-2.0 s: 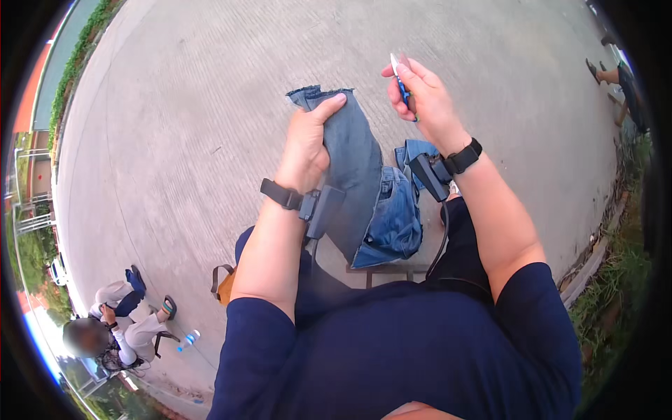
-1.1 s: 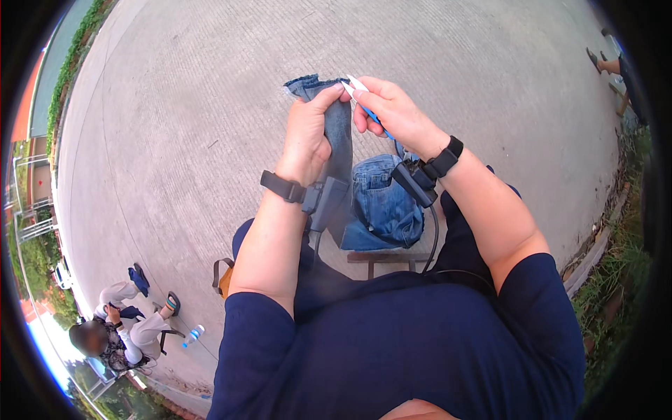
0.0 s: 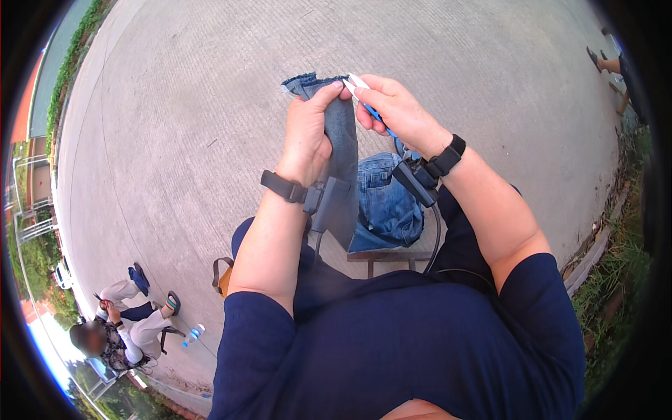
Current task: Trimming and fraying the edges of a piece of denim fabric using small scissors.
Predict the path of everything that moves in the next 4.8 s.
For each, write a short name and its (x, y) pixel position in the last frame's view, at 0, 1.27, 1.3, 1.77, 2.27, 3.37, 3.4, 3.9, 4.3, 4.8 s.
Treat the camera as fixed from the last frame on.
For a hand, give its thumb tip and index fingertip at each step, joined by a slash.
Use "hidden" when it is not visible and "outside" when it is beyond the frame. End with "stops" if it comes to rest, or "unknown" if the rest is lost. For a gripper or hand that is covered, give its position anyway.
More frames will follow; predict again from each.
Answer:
frayed blue denim piece: (341, 150) (342, 150) (342, 150) (342, 151) (340, 150) (344, 152) (344, 152) (350, 136) (355, 148) (351, 147)
small blue-green thread scissors: (368, 105) (370, 104) (370, 105) (388, 86) hidden (381, 75) (381, 74) (391, 68) (393, 76) (419, 53)
left hand: (338, 83)/(342, 90) (331, 84)/(338, 86) (331, 84)/(338, 86) (332, 85)/(338, 88) (325, 84)/(341, 86) (339, 86)/(340, 86) (340, 86)/(341, 86) (341, 87)/(344, 86) (375, 102)/(371, 100) (359, 95)/(364, 98)
right hand: (357, 90)/(346, 100) (359, 88)/(347, 100) (359, 88)/(347, 100) (377, 68)/(362, 77) unknown

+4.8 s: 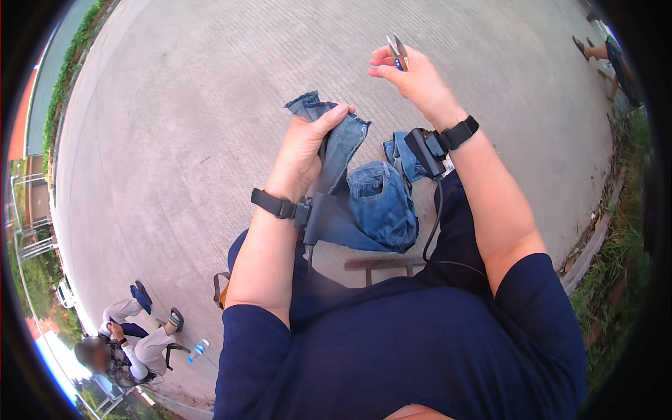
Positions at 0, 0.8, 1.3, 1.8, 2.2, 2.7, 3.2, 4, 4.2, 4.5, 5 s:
small blue-green thread scissors: (400, 60) (380, 90) (394, 86) (402, 78) (354, 113) (353, 114) (354, 115) (353, 116) (353, 115) (353, 115) (358, 100)
left hand: (343, 106)/(348, 109) (320, 92)/(319, 90) (300, 88)/(312, 88) (308, 90)/(311, 90) (310, 87)/(320, 93) (322, 97)/(326, 98) unknown
right hand: (384, 60)/(383, 64) (355, 98)/(352, 95) (371, 91)/(371, 90) (390, 66)/(383, 69) (346, 102)/(335, 114) (347, 105)/(333, 113) (347, 103)/(333, 114) (345, 103)/(333, 116) (344, 103)/(332, 115) (345, 103)/(333, 115) (350, 88)/(339, 98)

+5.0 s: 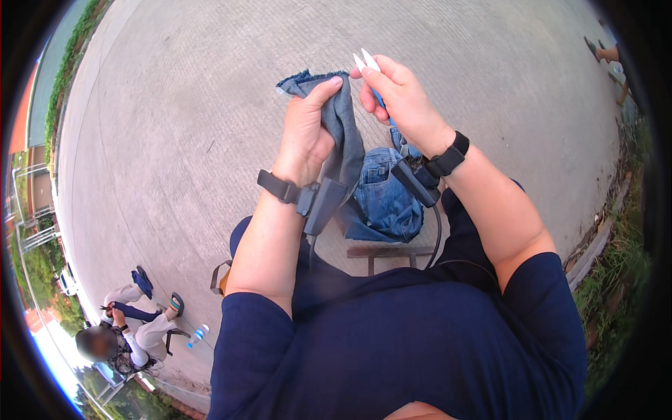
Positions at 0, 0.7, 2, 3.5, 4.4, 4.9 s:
frayed blue denim piece: (345, 147) hidden (348, 144) (351, 143) (349, 147) (362, 137)
small blue-green thread scissors: (374, 84) (366, 99) (367, 96) (371, 70) (376, 72) (381, 71)
right hand: (366, 72)/(354, 81) (359, 88)/(348, 99) (359, 85)/(348, 98) (355, 78)/(356, 83) (358, 82)/(358, 77) (366, 77)/(368, 78)

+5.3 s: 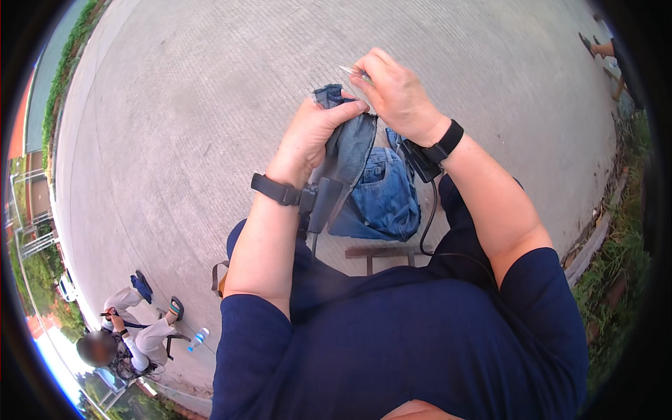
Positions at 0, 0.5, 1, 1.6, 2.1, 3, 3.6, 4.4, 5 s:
frayed blue denim piece: (350, 150) (351, 166) (348, 135) (343, 138) (349, 125) (332, 147) stops
small blue-green thread scissors: (360, 76) (368, 70) (405, 49) (375, 75) (400, 60) (361, 90) (358, 99) stops
left hand: (362, 103)/(358, 101) (372, 128)/(370, 118) (340, 85)/(353, 92) (324, 78)/(331, 81) (296, 75)/(306, 74) (320, 81)/(322, 80) (328, 82)/(328, 80) (319, 81)/(329, 80) (320, 82)/(329, 82)
right hand: (357, 79)/(361, 74) (355, 80)/(350, 84) (398, 50)/(397, 38) (352, 89)/(354, 82) (385, 64)/(384, 71) (360, 80)/(349, 97) (350, 87)/(339, 106) stops

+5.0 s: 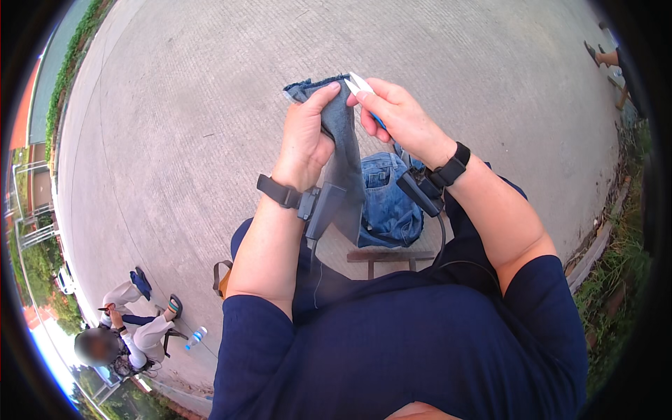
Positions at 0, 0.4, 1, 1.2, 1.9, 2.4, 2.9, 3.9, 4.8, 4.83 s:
frayed blue denim piece: (345, 152) (347, 153) (348, 154) (348, 154) (353, 154) (354, 155) (347, 150) (360, 150) (364, 170) (361, 168)
small blue-green thread scissors: (369, 101) (376, 93) (368, 102) (368, 102) (370, 100) (396, 72) (386, 76) (393, 84) (425, 42) (424, 43)
right hand: (362, 94)/(352, 107) (370, 84)/(358, 97) (364, 94)/(352, 108) (363, 94)/(352, 107) (364, 95)/(356, 108) (378, 73)/(371, 74) (369, 84)/(371, 76) (373, 74)/(366, 82) (405, 48)/(406, 31) (405, 48)/(406, 35)

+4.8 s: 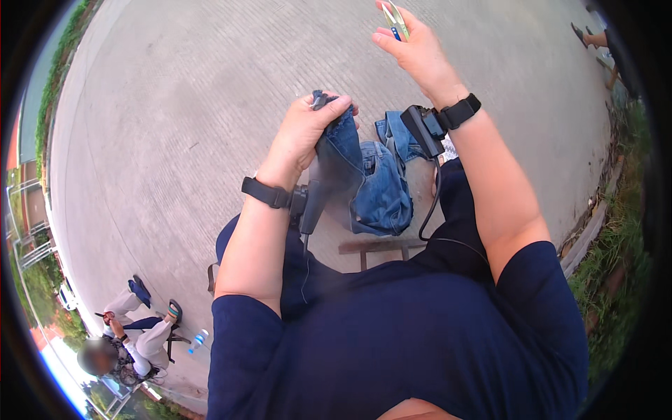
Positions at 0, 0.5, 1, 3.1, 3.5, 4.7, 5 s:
frayed blue denim piece: (339, 157) (328, 152) (329, 148) (391, 145) (372, 150) (361, 149) (336, 128)
small blue-green thread scissors: (397, 26) (369, 56) (338, 80) hidden hidden hidden (428, 67)
left hand: (353, 102)/(354, 110) (297, 77)/(306, 81) (294, 73)/(302, 75) (377, 140)/(346, 181) (338, 242)/(288, 249) (303, 192)/(297, 188) (268, 131)/(278, 110)
right hand: (377, 32)/(378, 20) (341, 74)/(343, 49) (321, 99)/(332, 77) (471, 79)/(472, 86) (446, 82)/(445, 90) (461, 48)/(462, 57) (429, 56)/(403, 55)

